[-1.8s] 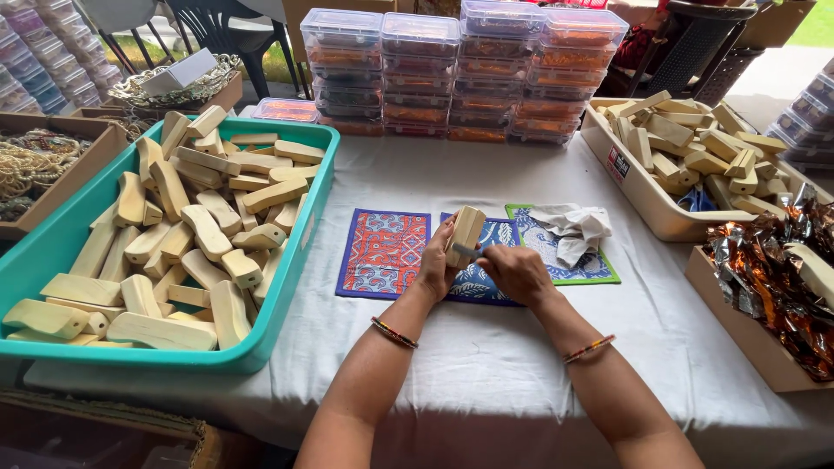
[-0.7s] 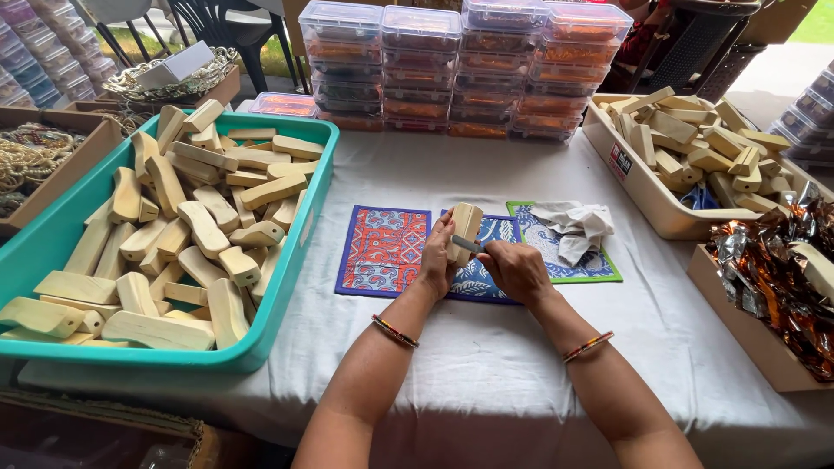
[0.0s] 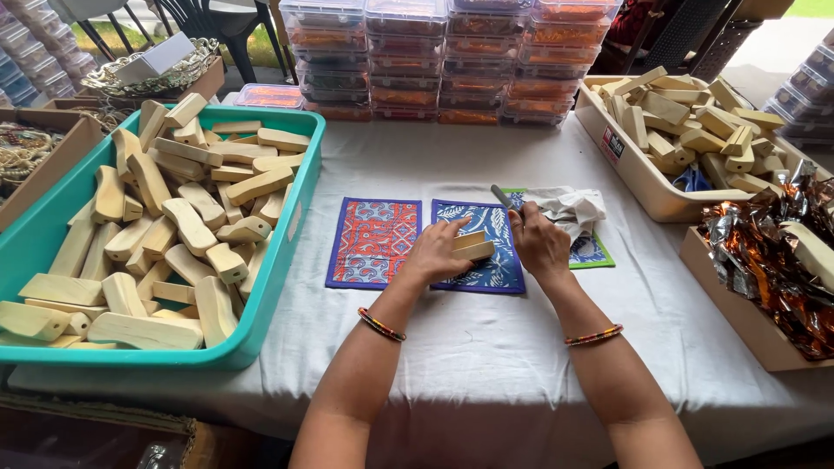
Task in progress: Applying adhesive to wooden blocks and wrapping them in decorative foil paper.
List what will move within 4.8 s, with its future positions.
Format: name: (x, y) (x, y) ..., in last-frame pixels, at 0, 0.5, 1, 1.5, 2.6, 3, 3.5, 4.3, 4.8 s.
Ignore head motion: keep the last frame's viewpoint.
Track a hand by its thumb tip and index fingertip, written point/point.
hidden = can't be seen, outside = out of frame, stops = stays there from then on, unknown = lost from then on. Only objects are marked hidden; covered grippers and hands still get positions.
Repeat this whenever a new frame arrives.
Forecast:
pale wooden block: (470, 246) (463, 220) (464, 225) (463, 225) (462, 224) (462, 222) (460, 223) (463, 225) (472, 242)
flat metal blade tool: (503, 199) (481, 229) (475, 217) (483, 217) (464, 237) (473, 226) (469, 231) (465, 237) (484, 225)
left hand: (467, 265)/(466, 218) (454, 214)/(455, 193) (454, 219)/(465, 201) (453, 221)/(464, 199) (437, 213)/(462, 199) (448, 219)/(462, 199) (444, 219)/(459, 203) (451, 220)/(464, 200) (480, 262)/(453, 197)
right hand: (511, 211)/(524, 218) (486, 237)/(492, 236) (484, 226)/(495, 233) (491, 228)/(501, 235) (472, 245)/(488, 250) (480, 235)/(496, 243) (476, 242)/(487, 243) (471, 247)/(486, 246) (492, 232)/(506, 243)

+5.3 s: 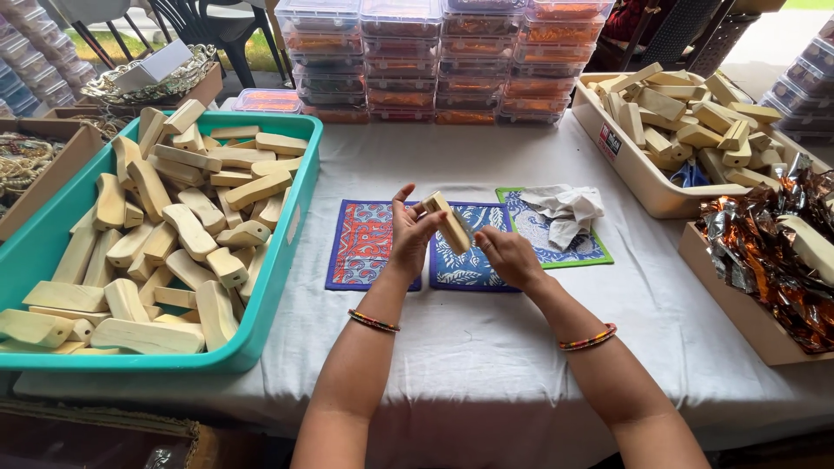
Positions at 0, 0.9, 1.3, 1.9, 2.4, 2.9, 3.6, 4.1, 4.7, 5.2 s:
pale wooden block: (448, 223) (447, 232) (448, 230) (449, 229) (446, 234) (447, 232) (450, 235) (481, 244) (475, 240) (474, 233)
flat metal blade tool: (470, 236) (458, 235) (457, 236) (462, 225) (466, 215) (470, 213) (469, 213) hidden hidden hidden
white wiping cloth: (567, 211) (567, 211) (567, 211) (567, 211) (567, 211) (567, 211) (567, 211) (539, 207) (492, 229) (492, 228)
left hand: (443, 214)/(412, 184) (439, 216)/(448, 198) (438, 214)/(446, 194) (436, 214)/(445, 192) (404, 202)/(447, 197) (402, 203)/(447, 197) (432, 208)/(451, 197) (493, 255)/(492, 229) (473, 226)/(483, 207) (466, 231)/(476, 216)
right hand: (477, 235)/(483, 247) (466, 241)/(483, 246) (468, 244)/(483, 248) (469, 234)/(483, 240) (471, 227)/(484, 235) (475, 224)/(489, 231) (476, 226)/(489, 234) (552, 210)/(551, 209) (484, 225)/(491, 222) (472, 239)/(474, 229)

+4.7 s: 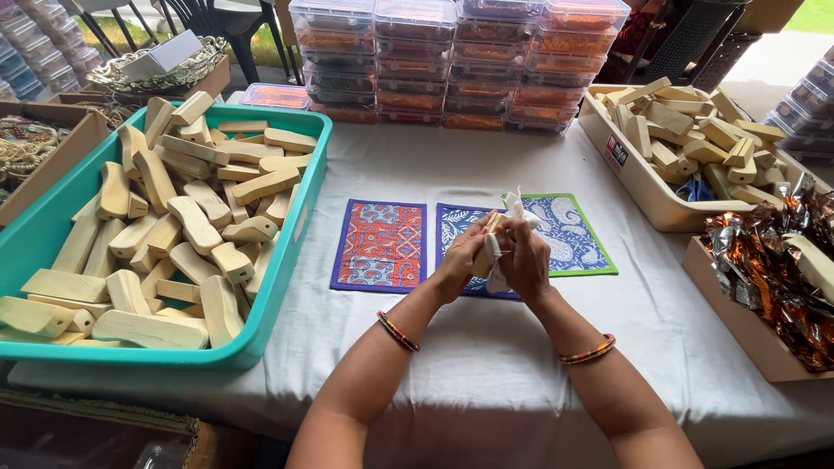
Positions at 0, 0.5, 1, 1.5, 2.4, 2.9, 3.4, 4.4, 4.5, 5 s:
pale wooden block: (486, 245) (485, 238) (481, 239) (475, 249) (485, 264) (479, 253) (481, 251) (486, 247) (482, 244) (489, 229)
white wiping cloth: (508, 234) (508, 233) (508, 217) (506, 216) (509, 243) (502, 226) (484, 212) (511, 223) (495, 214) (534, 210)
left hand: (485, 231)/(496, 213) (477, 235)/(486, 222) (472, 233)/(483, 218) (466, 243)/(479, 228) (486, 239)/(501, 236) (474, 236)/(488, 230) (475, 240)/(488, 232) (480, 233)/(489, 223) (475, 229)/(487, 223) (486, 233)/(486, 211)
right hand: (496, 230)/(504, 227) (484, 244)/(487, 234) (473, 256)/(477, 237) (461, 264)/(470, 243) (501, 218)/(498, 216) (507, 222)/(511, 213) (478, 239)/(477, 216) (526, 212)/(517, 205) (500, 234)/(494, 212) (545, 211)/(549, 192)

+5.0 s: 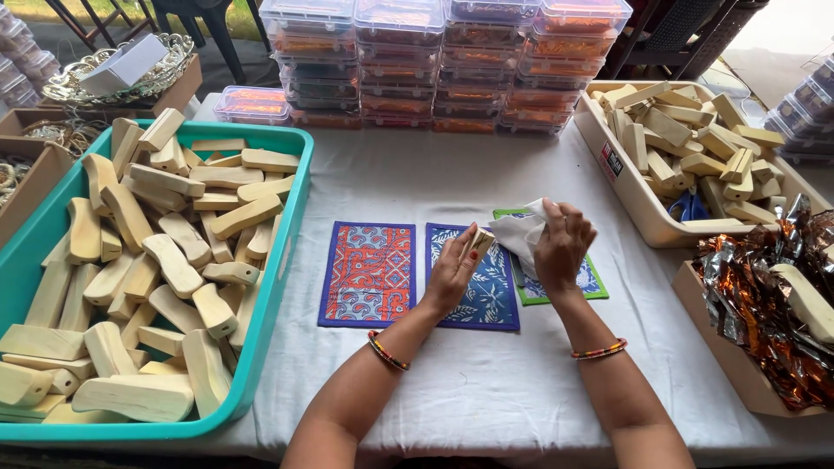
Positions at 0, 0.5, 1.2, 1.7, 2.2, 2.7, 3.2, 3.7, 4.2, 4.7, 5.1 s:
pale wooden block: (477, 244) (472, 267) (475, 260) (471, 259) (470, 258) (456, 239) (451, 228) (472, 244) (477, 263) (502, 239) (494, 245)
white wiping cloth: (524, 234) (572, 240) stops
copper and silver foil sheet: hidden hidden hidden hidden (800, 218) (704, 228) (466, 258) (482, 247) (484, 239) (491, 249) (483, 263)
left hand: (473, 249)/(473, 222) (469, 286)/(474, 228) (475, 277)/(475, 241) (467, 271)/(469, 246) (466, 268)/(466, 245) (454, 251)/(447, 221) (452, 240)/(436, 202) (471, 257)/(462, 213) (472, 279)/(479, 226) (480, 273)/(460, 278) (479, 283)/(467, 275)
right hand: (536, 221)/(542, 201) (478, 283)/(469, 254) (506, 238)/(507, 238) (609, 198)/(621, 187) (782, 208)/(792, 218) (662, 188)/(662, 183) (459, 309)/(464, 298) (515, 245)/(514, 243) (485, 277)/(479, 243) (512, 255)/(515, 227) (497, 267)/(498, 239)

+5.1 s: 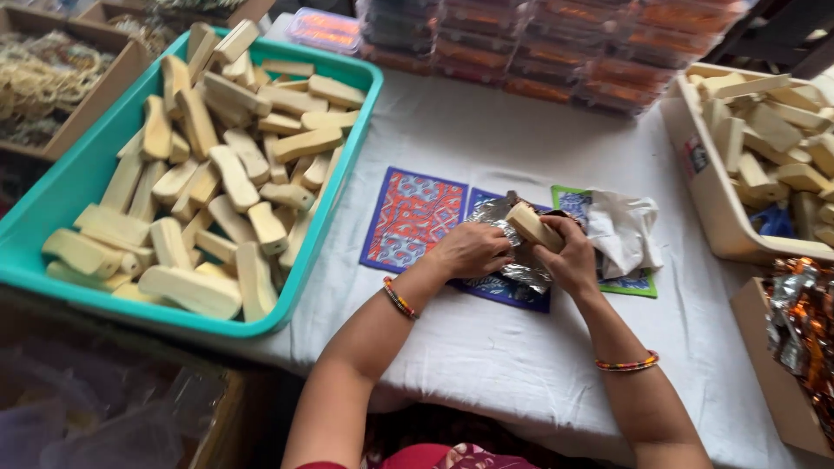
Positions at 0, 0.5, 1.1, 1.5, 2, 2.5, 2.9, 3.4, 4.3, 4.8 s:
pale wooden block: (534, 227) (514, 248) (511, 247) (509, 244) (511, 245) (510, 246) (508, 246) (508, 248) (513, 246) (513, 242)
left hand: (510, 262)/(499, 252) (510, 256)/(507, 233) (510, 248)/(505, 230) (506, 242)/(501, 229) (511, 244)/(504, 226) (509, 243)/(503, 227) (507, 243)/(501, 227) (511, 244)/(506, 232) (503, 263)/(504, 231) (501, 255)/(506, 223)
right hand: (533, 250)/(540, 222) (518, 254)/(516, 228) (529, 229)/(548, 201) (482, 272)/(480, 255) (446, 318)/(441, 295) (437, 312)/(432, 273) (421, 424)/(359, 355) (530, 215)/(526, 228) (514, 264)/(525, 242) (534, 228)/(546, 207)

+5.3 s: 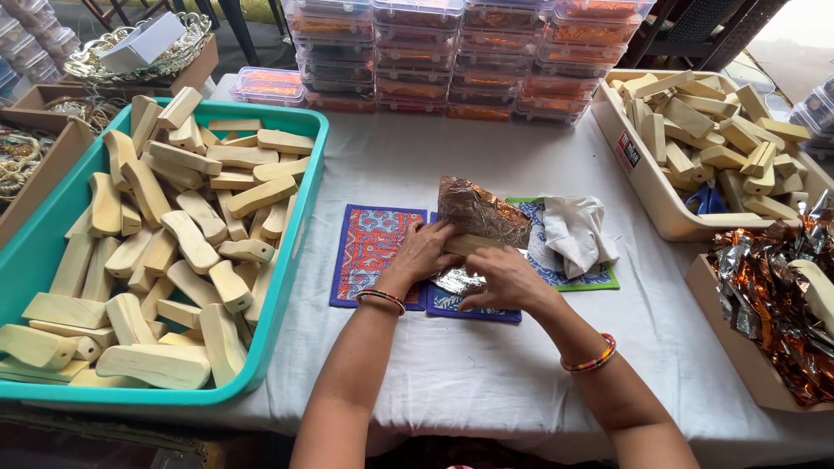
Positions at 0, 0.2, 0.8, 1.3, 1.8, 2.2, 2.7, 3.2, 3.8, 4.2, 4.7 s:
pale wooden block: (473, 245) (474, 245) (474, 251) (473, 250) (468, 246) (471, 243) (475, 250) (474, 251) (465, 259) (472, 259) (479, 262)
left hand: (458, 259)/(459, 230) (468, 254)/(467, 232) (467, 275)/(467, 238) (464, 283)/(468, 236) (467, 270)/(471, 238) (463, 248)/(461, 241) (464, 239)/(457, 235) (462, 241)/(456, 236) (446, 231)/(446, 208) (469, 274)/(472, 248) (469, 279)/(469, 245)
right hand: (463, 301)/(474, 271) (471, 289)/(476, 283) (476, 301)/(481, 283) (479, 307)/(479, 284) (491, 260)/(488, 252) (490, 242)/(493, 238) (493, 235)/(496, 231) (480, 254)/(481, 243) (471, 272)/(466, 248) (473, 269)/(472, 241) (494, 217)/(515, 190)

